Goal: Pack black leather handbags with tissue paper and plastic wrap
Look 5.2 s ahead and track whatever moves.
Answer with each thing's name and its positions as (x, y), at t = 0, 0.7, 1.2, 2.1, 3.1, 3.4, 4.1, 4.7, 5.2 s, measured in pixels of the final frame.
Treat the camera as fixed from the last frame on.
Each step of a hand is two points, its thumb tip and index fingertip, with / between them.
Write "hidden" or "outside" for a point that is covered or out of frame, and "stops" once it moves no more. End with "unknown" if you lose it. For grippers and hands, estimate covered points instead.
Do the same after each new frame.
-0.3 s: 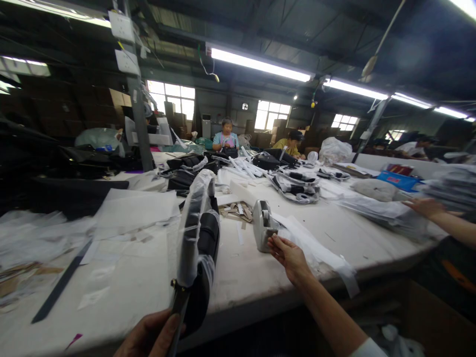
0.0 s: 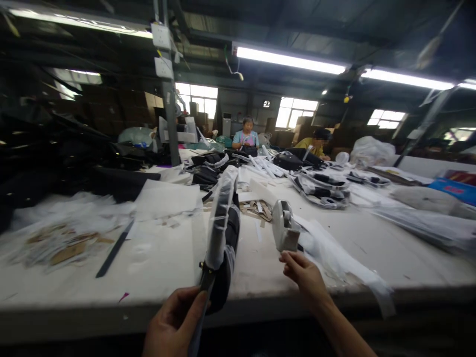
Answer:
black handbag wrapped in tissue and plastic: (222, 244) (216, 240) (215, 232) (221, 236) (223, 230) (221, 229) (223, 234) (216, 236) (219, 241)
piece of clear tape: (281, 257) (201, 285) (200, 281) (208, 292) hidden hidden hidden hidden hidden
left hand: (205, 293)/(202, 292) (204, 293)/(205, 294) (199, 297)/(198, 279) (205, 297)/(209, 281) (208, 296)/(209, 293) (208, 295)/(207, 288) (208, 295)/(195, 276) (207, 296)/(198, 270) (208, 304)/(208, 290)
right hand: (281, 252)/(282, 253) (199, 282)/(205, 298) (197, 280)/(206, 298) (208, 294)/(208, 299) (210, 286)/(220, 287) (211, 288)/(219, 289) (224, 293)/(232, 299) (208, 296)/(208, 293) (240, 279)/(238, 274)

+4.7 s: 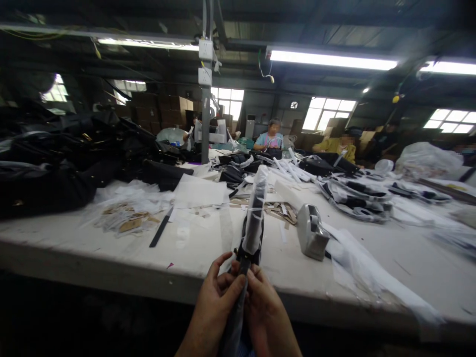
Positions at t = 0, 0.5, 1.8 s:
left hand: (245, 274)/(233, 254) (245, 281)/(241, 272) (226, 239)/(225, 225)
right hand: (248, 272)/(245, 272) (276, 265)/(271, 263) (273, 170)/(269, 168)

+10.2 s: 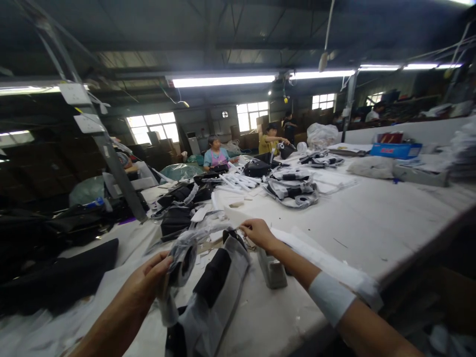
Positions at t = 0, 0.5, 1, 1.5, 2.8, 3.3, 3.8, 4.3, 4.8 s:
black handbag wrapped in tissue and plastic: (212, 293) (214, 289) (216, 285) (206, 308) (199, 324) (198, 329) (192, 349) (193, 342) (198, 330)
coiled strap in plastic wrap: (182, 260) (183, 266) (183, 272) (185, 272) (188, 272) (182, 280) (174, 294) (174, 296) (180, 294)
small brown and white cardboard strip: hidden hidden (234, 221) (214, 275) (170, 260) (164, 267) (157, 267) (159, 268) (171, 274)

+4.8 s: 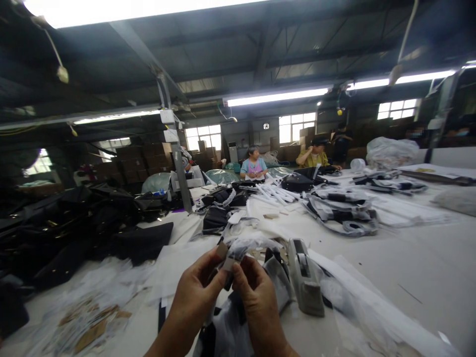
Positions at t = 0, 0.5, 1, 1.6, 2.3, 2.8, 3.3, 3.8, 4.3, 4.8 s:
black handbag wrapped in tissue and plastic: (237, 307) (239, 310) (236, 315) (242, 314) (254, 298) (241, 319) (246, 316) (247, 301) (245, 298) (242, 295)
coiled strap in plastic wrap: (229, 270) (233, 274) (226, 280) (227, 276) (228, 275) (228, 274) (218, 277) stops
small brown and white cardboard strip: (224, 253) (231, 260) (221, 259) (224, 266) (232, 266) (228, 264) (232, 270) (233, 268) stops
piece of clear tape: hidden hidden hidden hidden hidden hidden hidden hidden (307, 285) (268, 292)
left hand: (231, 267)/(229, 248) (232, 266)/(231, 258) (229, 265)/(229, 273) (223, 268)/(226, 261) (244, 293)/(229, 256) (233, 270)/(234, 263) (235, 269)/(229, 262) stops
right hand: (233, 263)/(231, 256) (239, 258)/(234, 263) (233, 265)/(232, 273) (228, 267)/(231, 263) (233, 275)/(231, 266) (235, 272)/(231, 264) (258, 273)/(254, 269) (307, 264)/(305, 273) (312, 285)/(308, 287) (271, 290)/(266, 298)

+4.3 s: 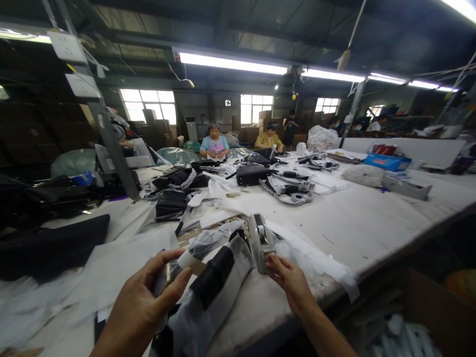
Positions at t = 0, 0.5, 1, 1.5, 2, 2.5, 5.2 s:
black handbag wrapped in tissue and plastic: (208, 293) (204, 290) (194, 308) (197, 312) (202, 312) (203, 317) (202, 283)
coiled strap in plastic wrap: (170, 278) (172, 276) (173, 283) (178, 283) (180, 287) (177, 290) hidden
small brown and white cardboard strip: (191, 263) (195, 260) (190, 263) (194, 266) (197, 269) (195, 273) hidden
piece of clear tape: (267, 254) (234, 276) (197, 269) hidden hidden hidden hidden
left hand: (193, 265)/(184, 254) (195, 263)/(187, 253) (195, 274)/(190, 256) (195, 276)/(192, 259) (198, 281)/(196, 265) (197, 282)/(193, 266) outside
right hand: (272, 254)/(267, 255) (237, 275)/(232, 282) (195, 270)/(199, 285) (198, 276)/(193, 267) (198, 274)/(194, 266) (199, 284)/(189, 272) outside

